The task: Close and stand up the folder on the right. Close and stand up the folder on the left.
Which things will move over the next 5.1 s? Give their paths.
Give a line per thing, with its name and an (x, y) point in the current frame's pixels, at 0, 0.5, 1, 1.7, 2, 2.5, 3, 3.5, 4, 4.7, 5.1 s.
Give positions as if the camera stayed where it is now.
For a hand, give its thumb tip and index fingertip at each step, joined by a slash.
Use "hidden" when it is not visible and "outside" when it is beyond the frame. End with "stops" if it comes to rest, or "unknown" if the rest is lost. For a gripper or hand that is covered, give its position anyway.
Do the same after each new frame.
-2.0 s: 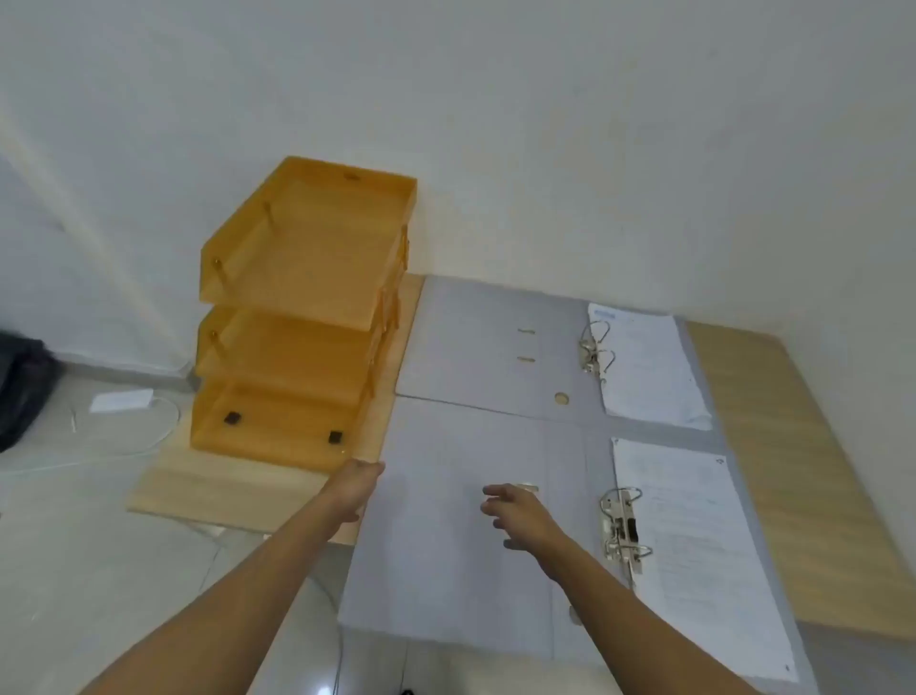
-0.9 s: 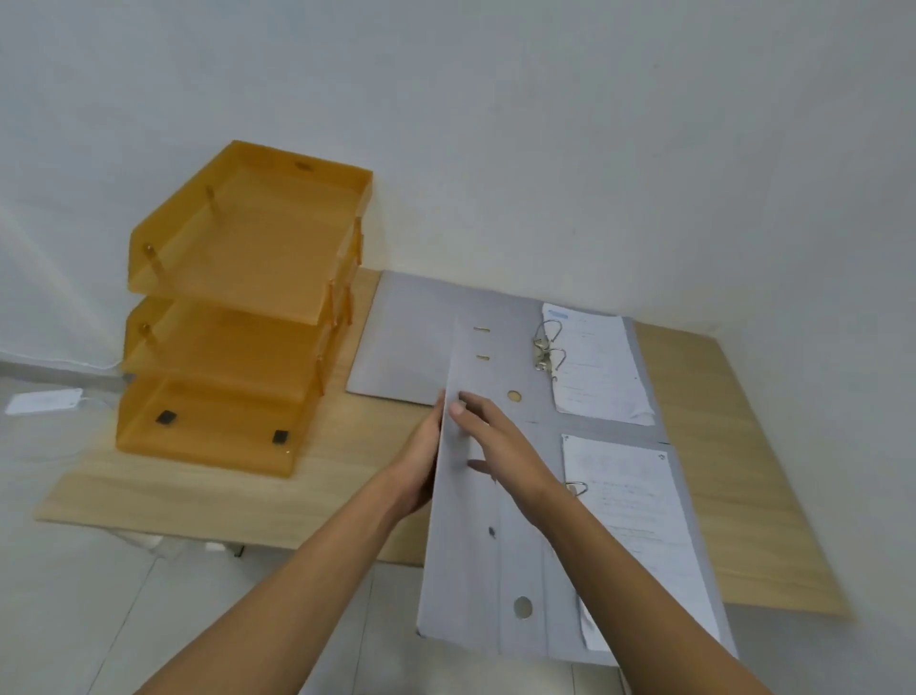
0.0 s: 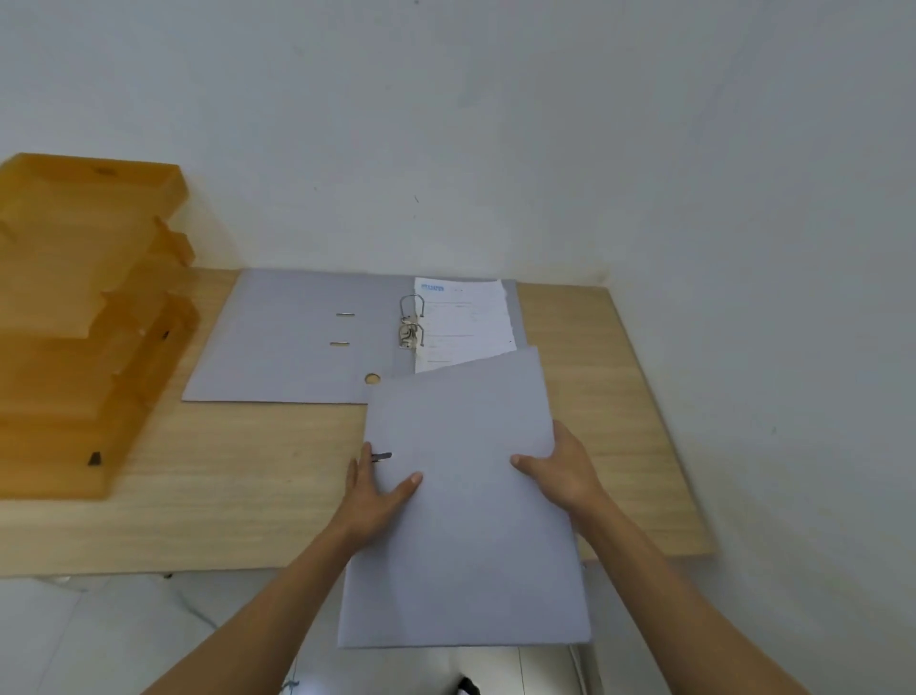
gray lever arch binder: (465, 509) (461, 518) (464, 525) (562, 467) (589, 371) (613, 337) (626, 307) (629, 303) (632, 300) (666, 297) (666, 297)
left hand: (421, 473)/(374, 446) (435, 514)/(406, 491) (435, 509)/(413, 497) (583, 405)/(592, 416) (623, 417)/(635, 376) (647, 363)/(620, 304) (677, 321)/(634, 257) (688, 321)/(645, 260) (662, 330)/(642, 271) (400, 346)/(381, 319) (254, 381)/(226, 365)
right hand: (514, 464)/(521, 433) (492, 526)/(514, 478) (489, 519)/(504, 487) (595, 391)/(595, 381) (607, 354)/(645, 301) (651, 336)/(665, 309) (685, 306)/(681, 299) (692, 315)/(709, 298) (682, 319)/(699, 308) (443, 346)/(448, 333) (353, 368)/(361, 356)

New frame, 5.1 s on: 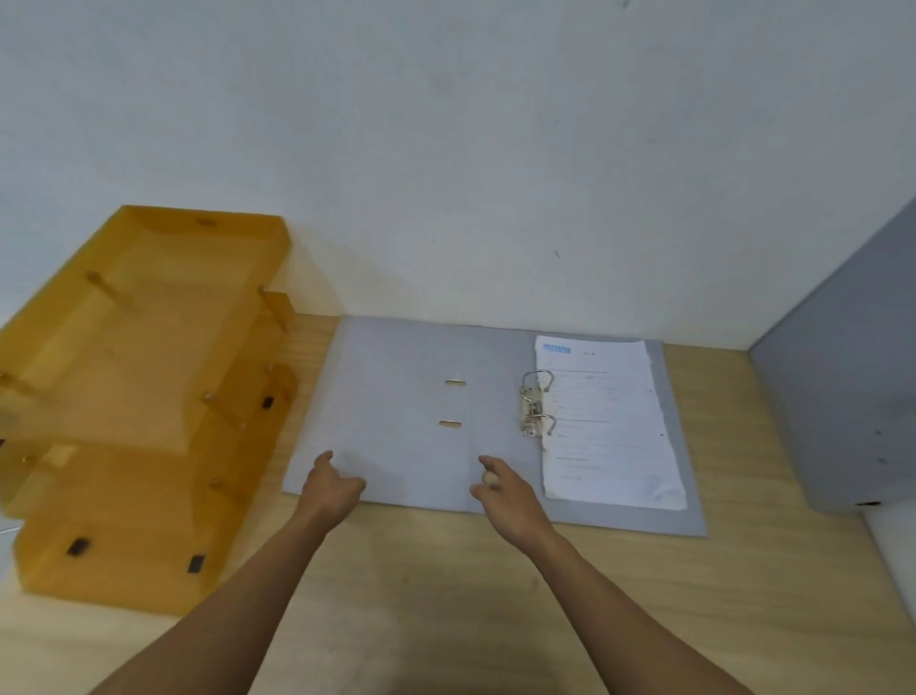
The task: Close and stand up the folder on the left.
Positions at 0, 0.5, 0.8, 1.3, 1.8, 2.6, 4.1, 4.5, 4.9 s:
gray lever arch binder: (498, 420) (498, 422) (524, 423) (570, 412) (564, 413) (581, 442) (748, 385) (781, 413) (790, 387)
left hand: (358, 483)/(326, 453) (329, 456)/(303, 454) (340, 407)/(338, 420) (534, 396)/(531, 381) (546, 425)/(508, 417) (587, 502)/(516, 459) (809, 530)/(806, 411) (864, 539)/(817, 418) (892, 512)/(830, 389)
right hand: (476, 485)/(480, 457) (464, 488)/(476, 462) (444, 447)/(454, 435) (528, 336)/(520, 346) (633, 422)/(621, 389) (618, 503)/(627, 458) (823, 481)/(870, 415) (841, 532)/(861, 484) (896, 511)/(902, 485)

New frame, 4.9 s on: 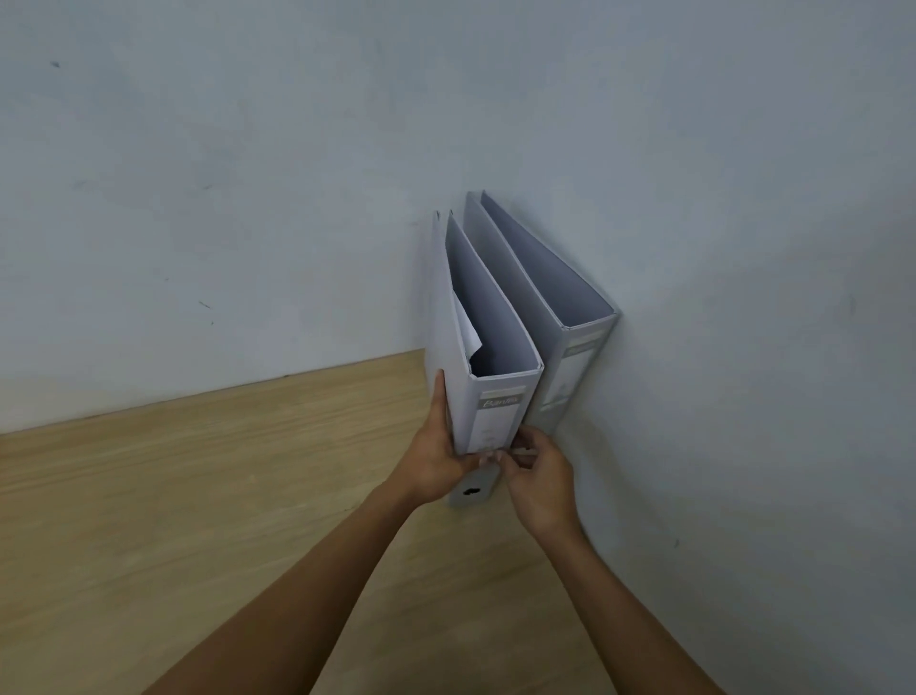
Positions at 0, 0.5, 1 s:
gray lever arch binder: (479, 365) (493, 342) (489, 340)
left hand: (493, 458)/(439, 369) (509, 428)/(456, 348) (499, 430)/(452, 352)
right hand: (499, 455)/(503, 431) (529, 424)/(531, 407) (525, 424)/(529, 410)

